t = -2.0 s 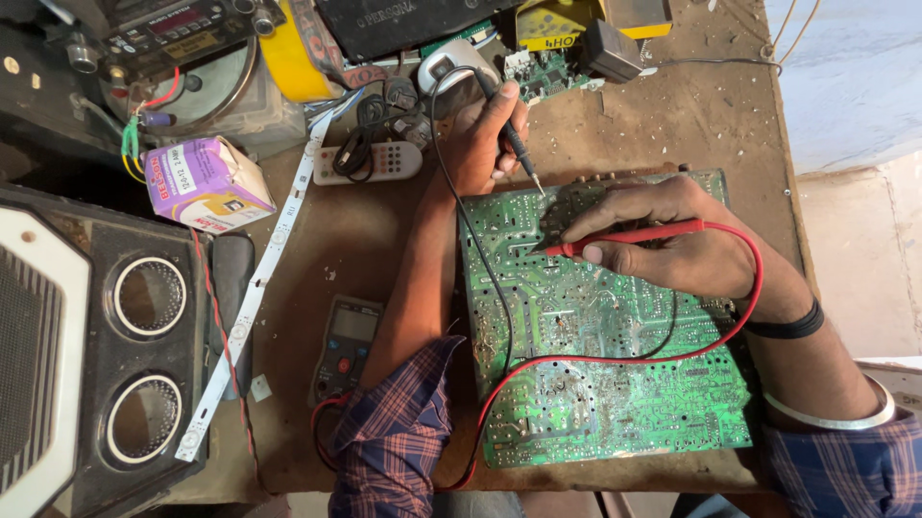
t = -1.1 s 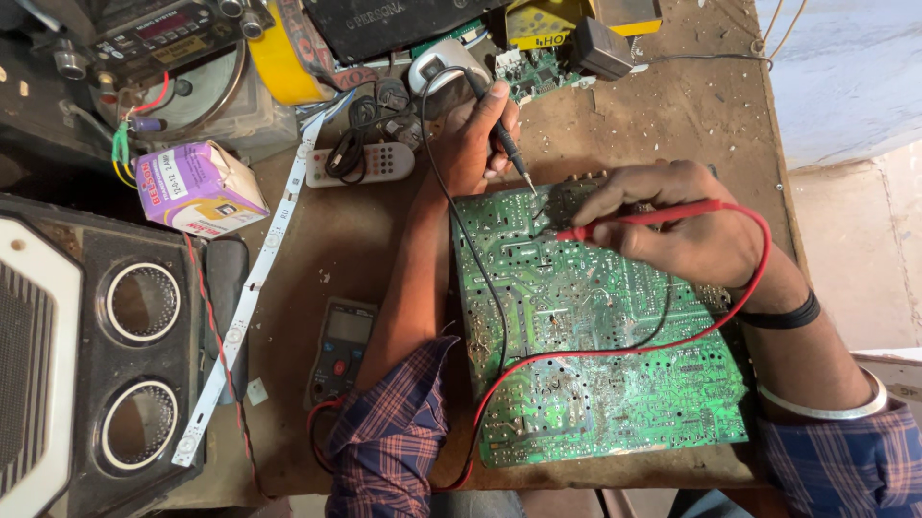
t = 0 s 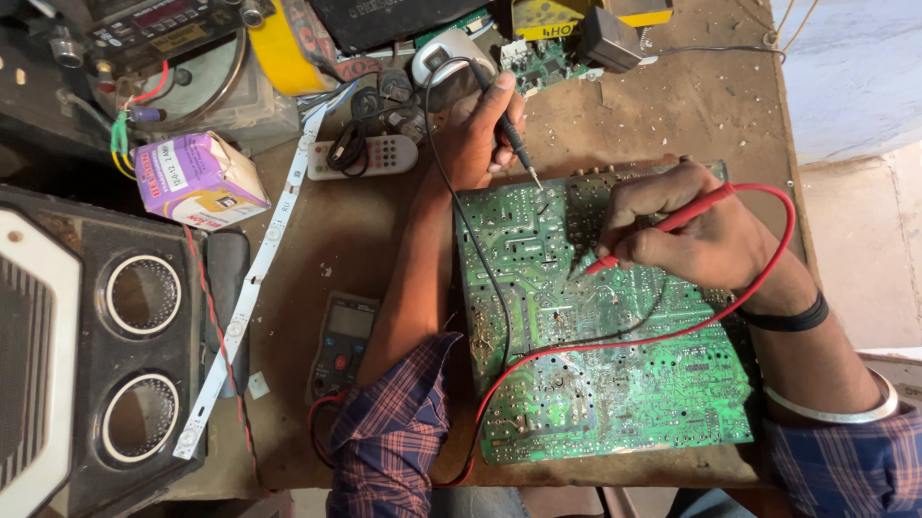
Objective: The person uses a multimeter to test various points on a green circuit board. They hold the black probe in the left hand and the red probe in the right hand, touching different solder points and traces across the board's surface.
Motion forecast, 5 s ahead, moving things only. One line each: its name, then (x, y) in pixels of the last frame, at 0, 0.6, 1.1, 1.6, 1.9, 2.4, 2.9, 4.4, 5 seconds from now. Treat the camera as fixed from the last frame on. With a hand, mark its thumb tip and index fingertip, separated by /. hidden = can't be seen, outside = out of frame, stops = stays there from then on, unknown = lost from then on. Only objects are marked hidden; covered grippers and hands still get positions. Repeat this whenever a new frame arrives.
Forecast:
red multimeter probe: (661, 227) (636, 217) (645, 221) (646, 221) (645, 221) (626, 224) (634, 230) (597, 234) (598, 234)
right hand: (630, 251)/(623, 256) (603, 235)/(586, 229) (616, 242)/(594, 238) (621, 242)/(595, 238) (618, 241)/(592, 237) (592, 246)/(577, 235) (599, 252)/(583, 247) (573, 257)/(550, 239) (571, 254)/(547, 236)

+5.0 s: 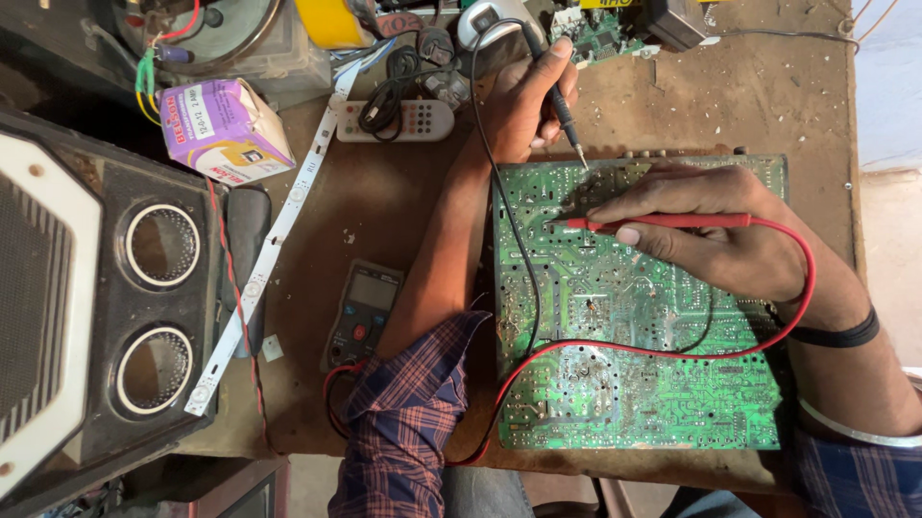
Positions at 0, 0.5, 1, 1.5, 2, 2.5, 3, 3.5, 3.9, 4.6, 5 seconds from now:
black multimeter probe: (556, 98) (554, 96) (551, 98) (548, 97) (553, 96) (551, 96) (551, 95) (443, 168) (530, 97) (503, 101) (504, 115)
red multimeter probe: (654, 220) (657, 216) (652, 217) (650, 219) (655, 223) (656, 217) (654, 225) (575, 275) (674, 212) (662, 178) (661, 194)
left hand: (560, 45)/(563, 95) (556, 48)/(558, 95) (553, 46)/(557, 94) (554, 44)/(556, 96) (553, 44)/(556, 95) (554, 46)/(557, 94) (557, 44)/(560, 92) (433, 119)/(443, 159) (520, 40)/(537, 84) (476, 51)/(506, 94) (485, 58)/(505, 109)
right hand: (621, 239)/(597, 218) (623, 238)/(595, 217) (620, 235)/(596, 214) (622, 243)/(598, 220) (624, 249)/(600, 225) (625, 236)/(601, 219) (625, 250)/(597, 228) (554, 303)/(523, 287) (634, 233)/(613, 211) (629, 193)/(611, 181) (628, 211)/(610, 196)

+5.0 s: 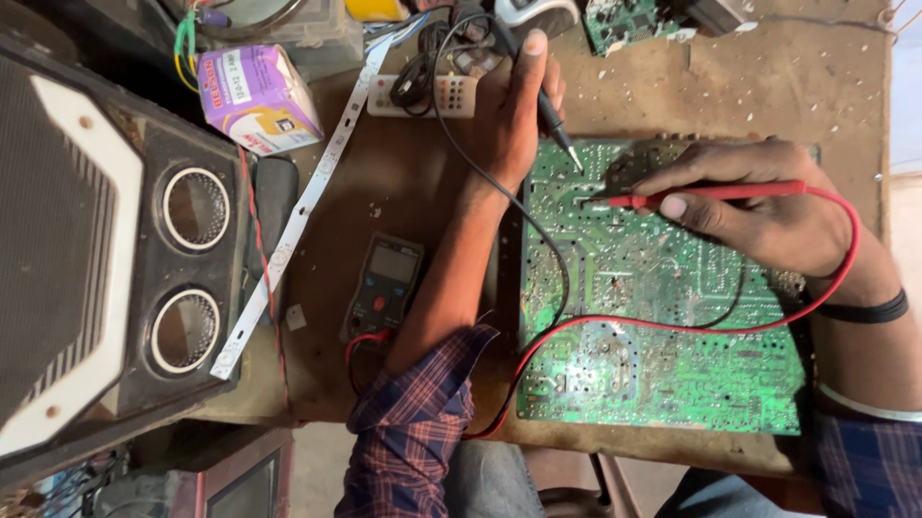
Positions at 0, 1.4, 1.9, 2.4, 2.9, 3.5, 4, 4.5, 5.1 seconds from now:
black multimeter probe: (543, 102) (537, 113) (546, 119) (567, 83) (583, 83) (574, 90) (572, 99) stops
red multimeter probe: (702, 194) (697, 207) (695, 209) (692, 207) (692, 205) (693, 207) (693, 215) (687, 214) (686, 212)
left hand: (533, 41)/(543, 96) (521, 40)/(536, 96) (540, 52)/(548, 108) (598, 78)/(575, 110) (613, 97)/(615, 117) stops
right hand: (667, 209)/(648, 192) (662, 221)/(642, 203) (658, 223)/(637, 206) (657, 223)/(637, 205) (655, 220)/(638, 201) (654, 223)/(635, 205) (655, 229)/(634, 212) stops

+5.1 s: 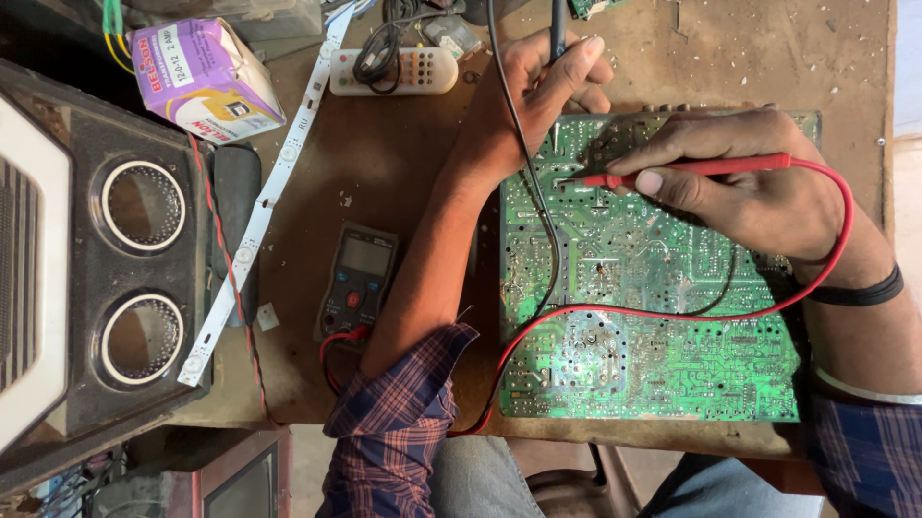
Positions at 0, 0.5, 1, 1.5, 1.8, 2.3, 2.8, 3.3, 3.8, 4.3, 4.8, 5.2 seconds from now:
red multimeter probe: (681, 170) (685, 169) (752, 145) (742, 150) (736, 154) (738, 152) (721, 154) (735, 177) (712, 181) stops
right hand: (644, 189)/(621, 173) (646, 191)/(625, 173) (713, 158)/(679, 155) (717, 165)/(670, 159) (715, 165)/(666, 163) (694, 168)/(666, 165) (680, 178)/(651, 159) (686, 207)/(654, 203) (665, 213)/(633, 211) (662, 215)/(631, 212) (667, 217)/(636, 216) (671, 218)/(636, 216)

